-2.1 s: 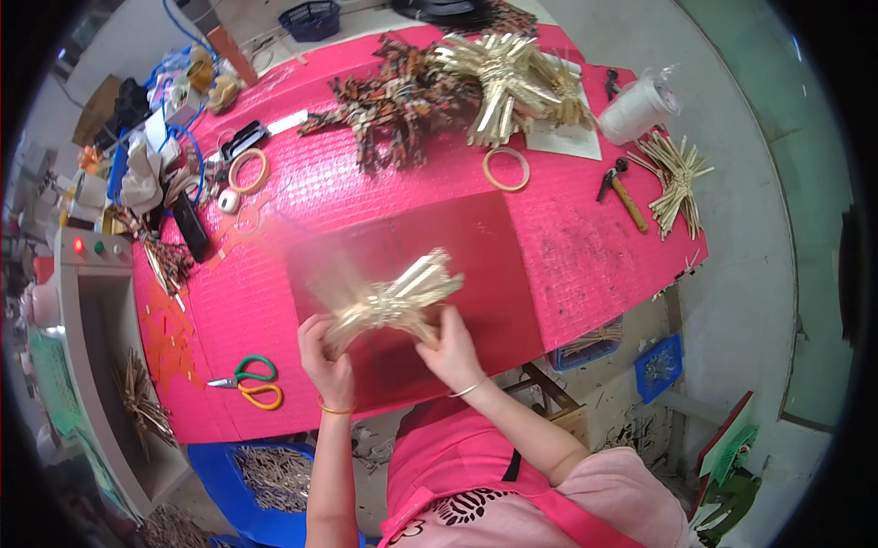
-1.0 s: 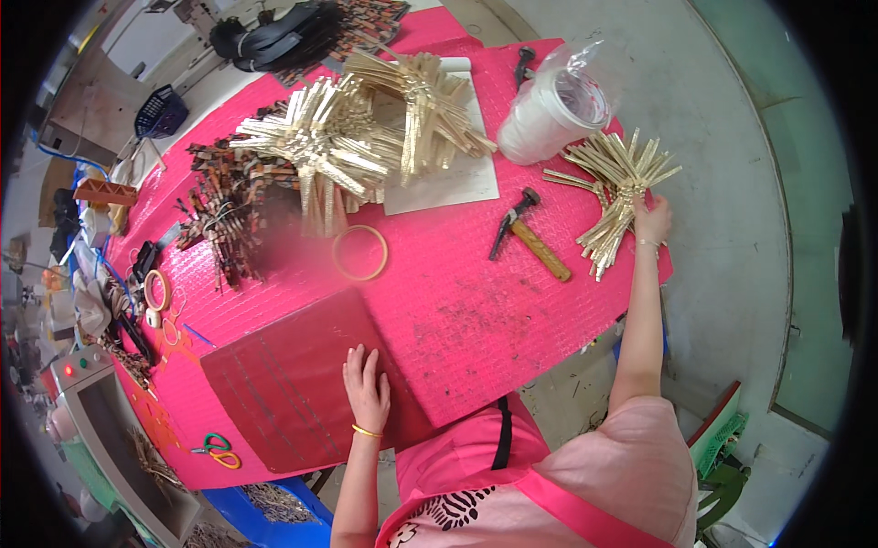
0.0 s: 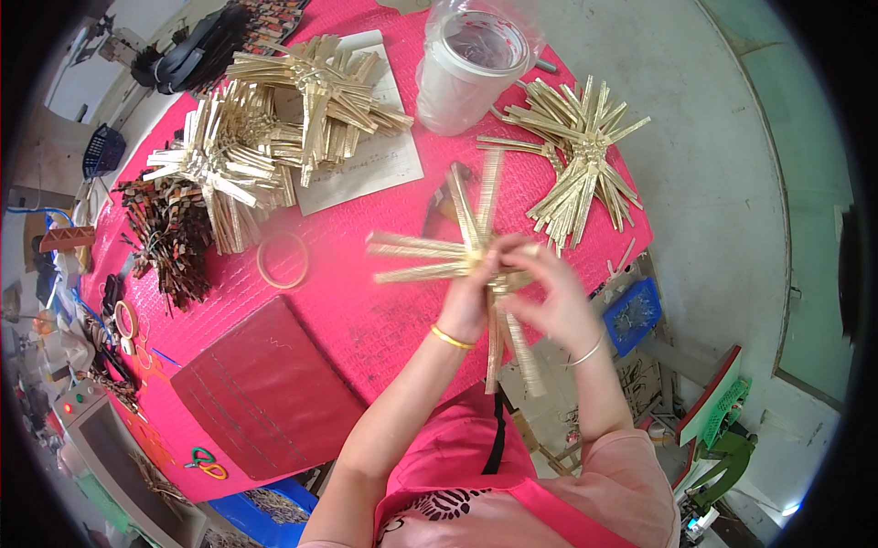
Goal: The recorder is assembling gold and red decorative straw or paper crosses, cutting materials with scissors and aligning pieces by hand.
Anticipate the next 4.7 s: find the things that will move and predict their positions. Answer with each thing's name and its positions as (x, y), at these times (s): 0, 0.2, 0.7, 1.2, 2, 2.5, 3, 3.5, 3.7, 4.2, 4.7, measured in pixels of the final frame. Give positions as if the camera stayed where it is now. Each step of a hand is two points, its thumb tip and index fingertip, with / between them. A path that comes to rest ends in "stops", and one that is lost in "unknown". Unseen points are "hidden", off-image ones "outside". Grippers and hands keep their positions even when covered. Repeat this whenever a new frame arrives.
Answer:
stack of woven gold crosses: (487, 269) (453, 289) (449, 305) (471, 298) (432, 311) (437, 314) (419, 311) (421, 310) (423, 312) (420, 309) (417, 319)
left hand: (494, 254)/(516, 242) (456, 264)/(473, 262) (452, 288)/(469, 284) (470, 285)/(474, 270) (440, 294)/(442, 296) (444, 298)/(446, 299) (435, 300)/(435, 278) (431, 303)/(431, 284) (435, 303)/(435, 282) (438, 304)/(440, 289) (429, 314)/(432, 295)
right hand: (529, 269)/(536, 238) (601, 161)/(618, 155) (599, 158)/(615, 158) (492, 300)/(491, 264) (607, 155)/(626, 152) (555, 171)/(569, 156) (535, 212)/(549, 189) (584, 154)/(598, 149) (590, 160)/(605, 154) (496, 243)/(504, 214) (607, 153)/(616, 150)

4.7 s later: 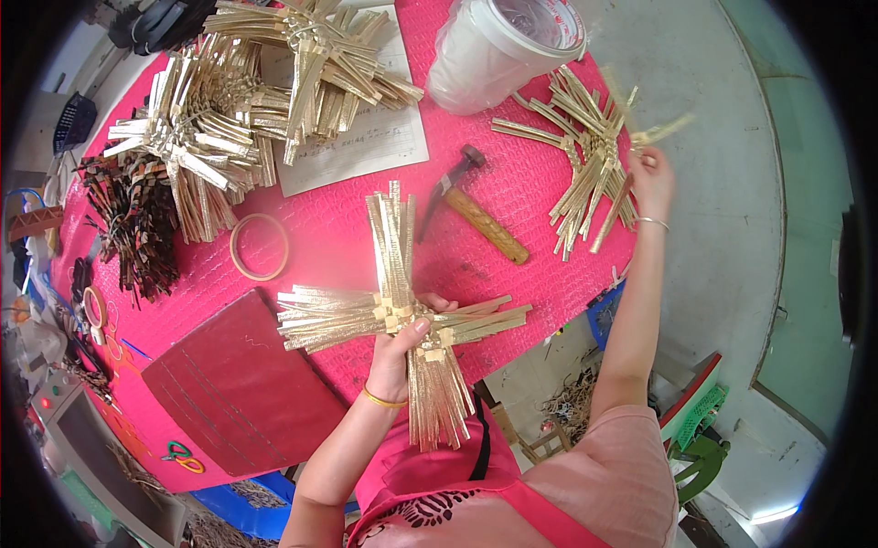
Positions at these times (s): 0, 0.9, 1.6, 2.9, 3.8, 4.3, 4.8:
stack of woven gold crosses: (413, 325) (330, 358) (198, 398) (192, 419) (188, 411) (175, 407) (165, 401)
orange cross-shaped template: hidden hidden hidden (126, 416) (279, 386) stops
left hand: (427, 321)/(429, 297) (338, 359)/(347, 319) (216, 431)/(213, 404) (220, 454)/(216, 446) (203, 414)/(202, 396) (188, 409)/(185, 396) (172, 455)/(172, 438)
right hand: (623, 154)/(632, 152) (345, 393)/(323, 337) (208, 394)/(196, 364) (131, 405)/(123, 398) (194, 400)/(180, 389) (190, 401)/(175, 390) (193, 449)/(176, 440)

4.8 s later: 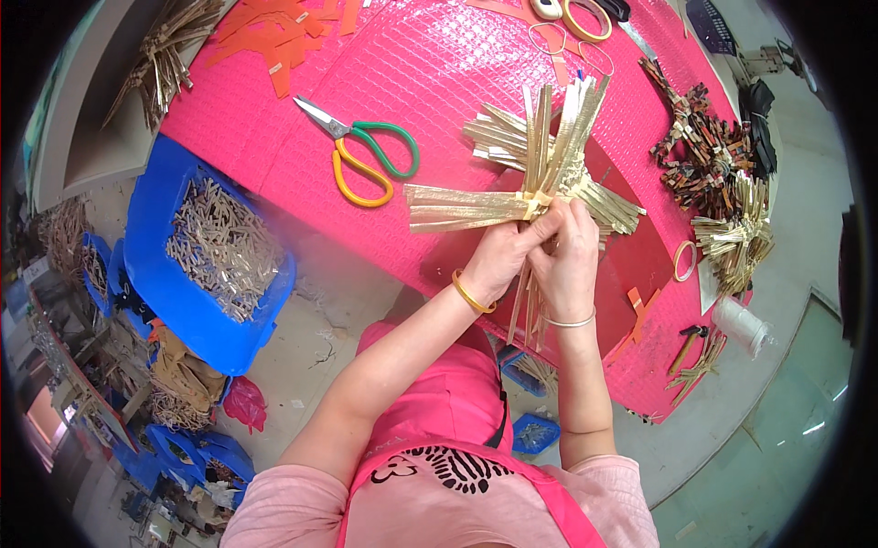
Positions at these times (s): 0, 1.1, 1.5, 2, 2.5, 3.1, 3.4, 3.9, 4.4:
small bunch of woven gold crosses: (543, 216) (492, 285) (515, 293) (542, 332) (538, 336) (473, 337) (414, 344) (262, 353) (227, 357)
orange cross-shaped template: (641, 314) (641, 314) (641, 314) (646, 315) (543, 344) (474, 344) (410, 351) (254, 359) (218, 362)
scissors with green and yellow handles: (351, 141) (351, 141) (351, 141) (351, 141) (351, 141) (351, 141) (351, 141) (376, 121) (216, 346)
left hand: (554, 211)/(562, 200) (513, 298)/(527, 293) (530, 270)/(538, 271) (557, 308)/(561, 313) (552, 336)/(551, 311) (468, 322)/(490, 307) (401, 326)/(422, 313) (250, 326)/(265, 321) (214, 332)/(220, 333)
right hand: (531, 228)/(545, 200) (461, 276)/(468, 249) (516, 321)/(534, 289) (641, 320)/(648, 315) (538, 351)/(555, 316) (484, 348)/(482, 324) (428, 353)/(425, 327) (415, 137)/(406, 84) (229, 355)/(271, 307)

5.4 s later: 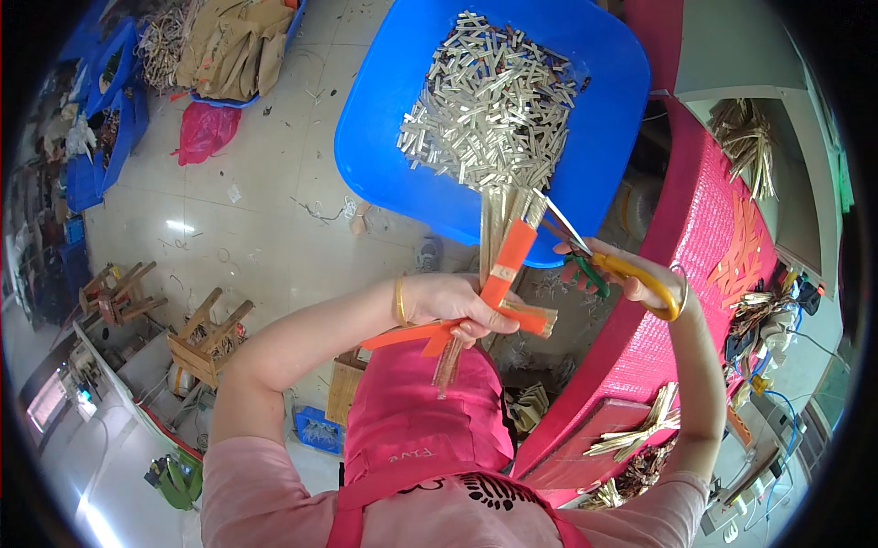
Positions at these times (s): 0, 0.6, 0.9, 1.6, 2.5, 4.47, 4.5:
small bunch of woven gold crosses: (477, 312) (456, 319) (449, 317) (445, 172) (460, 217) (474, 311) (473, 309)
orange cross-shaped template: (476, 312) (456, 321) (450, 319) (445, 168) (473, 221) (479, 315) (479, 313)
scissors with green and yellow handles: (593, 259) (559, 255) (542, 248) (614, 283) (561, 292) (672, 327) (651, 344)
left hand: (516, 326)/(528, 327) (494, 342)/(501, 341) (484, 344)/(492, 342) (448, 131)/(467, 140) (434, 161)/(454, 129) (502, 318)/(512, 316) (498, 307)/(509, 307)
right hand: (636, 287)/(567, 245) (597, 304)/(543, 248) (571, 296)/(536, 252) (652, 314)/(587, 276) (564, 318)/(534, 265) (646, 347)/(643, 269) (634, 370)/(619, 302)

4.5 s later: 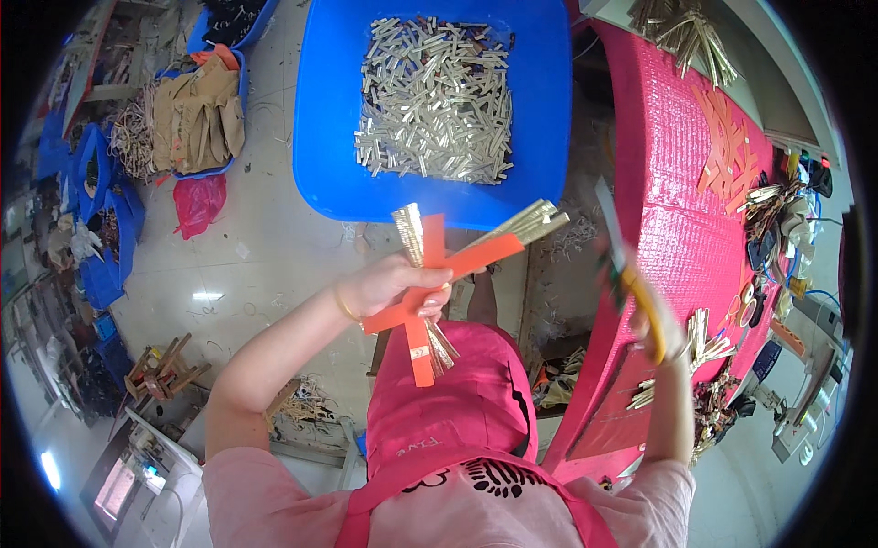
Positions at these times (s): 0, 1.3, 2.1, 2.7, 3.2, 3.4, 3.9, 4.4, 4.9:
small bunch of woven gold crosses: (425, 285) (476, 224) (689, 271) (698, 277) stops
small bunch of woven gold crosses: hidden hidden hidden hidden (697, 392) (696, 387) (643, 299) (654, 297) (646, 289)
orange cross-shaped template: (423, 286) (485, 230) (697, 277) (707, 283) (707, 283) (707, 283) (707, 282) (688, 310) (659, 295)
scissors with green and yellow handles: (624, 271) (600, 376) (636, 431) stops
left hand: (452, 278)/(476, 276) (493, 240)/(496, 232) (682, 267)/(697, 269) (665, 371)/(670, 365) (709, 393)/(709, 385) (707, 389)/(708, 383) (653, 285)/(656, 290) (659, 285)/(663, 287) (657, 275)/(659, 276)
right hand: (612, 304)/(591, 239) (594, 363)/(618, 350) (673, 359)/(688, 365) (676, 361)/(685, 364) (687, 390)/(697, 389) (684, 386)/(692, 383) (691, 290)/(705, 289) (666, 326)/(684, 312) (678, 282)/(696, 284)

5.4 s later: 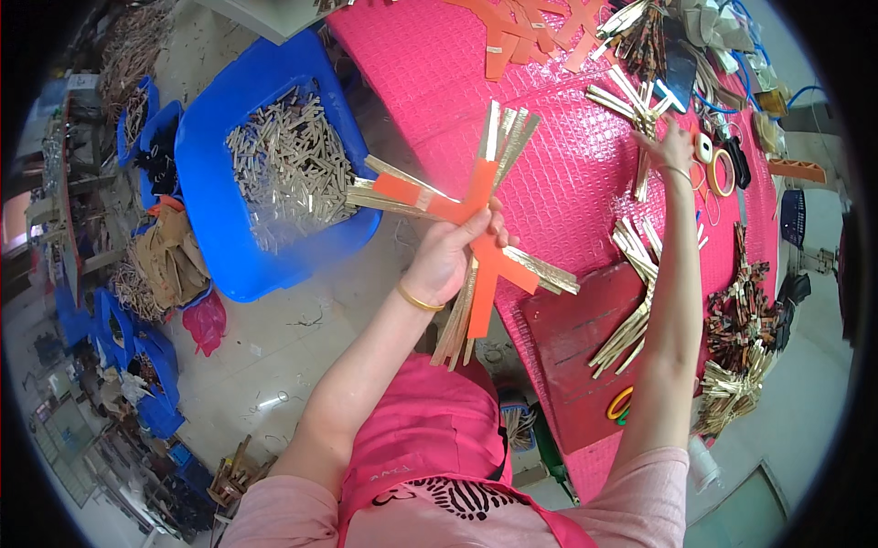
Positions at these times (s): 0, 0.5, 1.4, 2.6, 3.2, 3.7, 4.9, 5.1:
small bunch of woven gold crosses: (476, 229) (492, 238) (432, 287) (243, 327) (256, 338) (264, 342) (189, 296) (192, 298)
orange cross-shaped template: (476, 229) (494, 240) (429, 295) (221, 334) (233, 344) (241, 347) (179, 300) (182, 302)
scissors with green and yellow handles: (624, 400) (624, 400) (647, 380) (235, 317) (197, 285) (193, 283) (217, 293) (220, 295)
left hand: (488, 211)/(503, 206) (494, 219)/(509, 211) (430, 251)/(450, 264) (240, 305)/(251, 305) (253, 339)/(277, 326) (265, 343)/(282, 342) (172, 287)/(183, 289) (174, 291)/(187, 296)
right hand: (641, 131)/(667, 117) (498, 255)/(502, 246) (626, 389)/(660, 377) (251, 337)/(290, 301) (211, 287)/(255, 265) (218, 297)/(246, 267) (221, 296)/(253, 281) (225, 295)/(253, 293)

